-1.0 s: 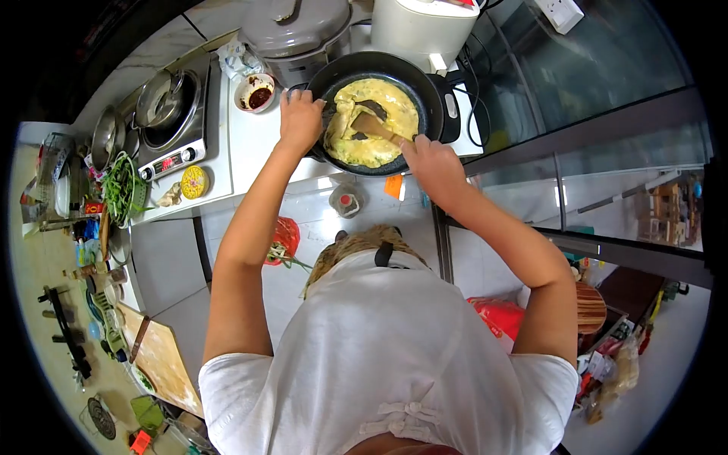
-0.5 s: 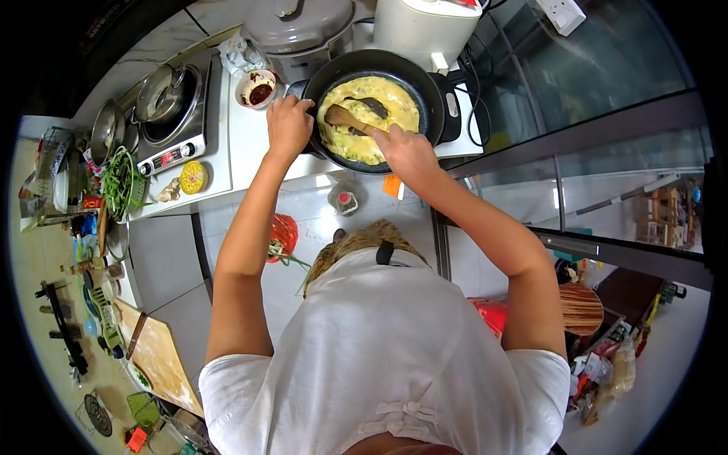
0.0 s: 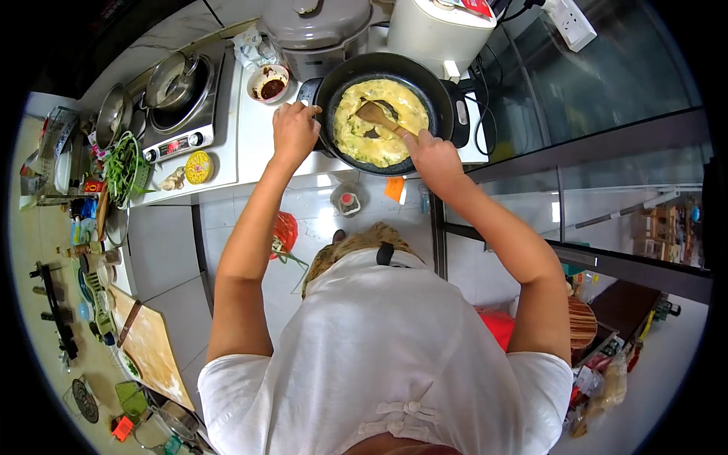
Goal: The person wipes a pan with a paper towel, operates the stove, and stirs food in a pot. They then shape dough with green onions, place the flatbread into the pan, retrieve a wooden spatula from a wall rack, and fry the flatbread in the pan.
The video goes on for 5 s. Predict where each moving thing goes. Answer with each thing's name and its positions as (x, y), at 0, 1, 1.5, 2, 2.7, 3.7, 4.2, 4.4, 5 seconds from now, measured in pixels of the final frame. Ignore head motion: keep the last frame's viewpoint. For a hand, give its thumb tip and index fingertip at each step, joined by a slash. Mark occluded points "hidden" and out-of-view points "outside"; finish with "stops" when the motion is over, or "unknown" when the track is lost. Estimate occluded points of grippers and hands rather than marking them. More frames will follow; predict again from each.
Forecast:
wooden spatula: (384, 122) (390, 134) (384, 147) (378, 165) (413, 142) (377, 123) (391, 112) (414, 124) (421, 157)
left hand: (312, 121)/(317, 110) (303, 127)/(309, 117) (308, 132)/(314, 121) (307, 138)/(312, 127) (311, 135)/(316, 125) (289, 154)/(291, 146) (279, 159)/(282, 151) (280, 162)/(282, 153) (271, 170)/(273, 162)
right hand: (420, 153)/(414, 137) (442, 166)/(428, 148) (436, 178)/(420, 158) (422, 203)/(411, 181) (450, 180)/(443, 160) (411, 152)/(405, 137) (423, 146)/(418, 130) (446, 149)/(441, 134) (457, 187)/(453, 177)

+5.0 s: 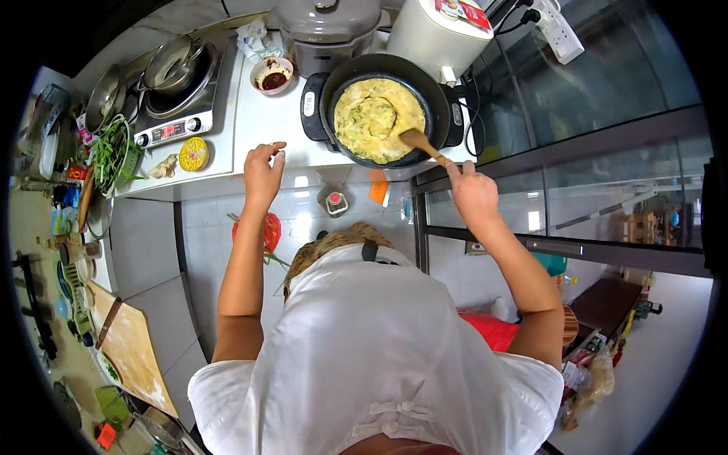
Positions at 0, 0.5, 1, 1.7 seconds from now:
wooden spatula: (428, 149) (401, 148) (389, 154) (417, 143)
left hand: (281, 154)/(284, 146) (271, 166)/(273, 157) (254, 187)/(256, 178) (280, 327)/(272, 324)
right hand: (460, 177)/(457, 168) (439, 180)/(432, 162) (433, 180)/(423, 164) (457, 160)/(442, 143)

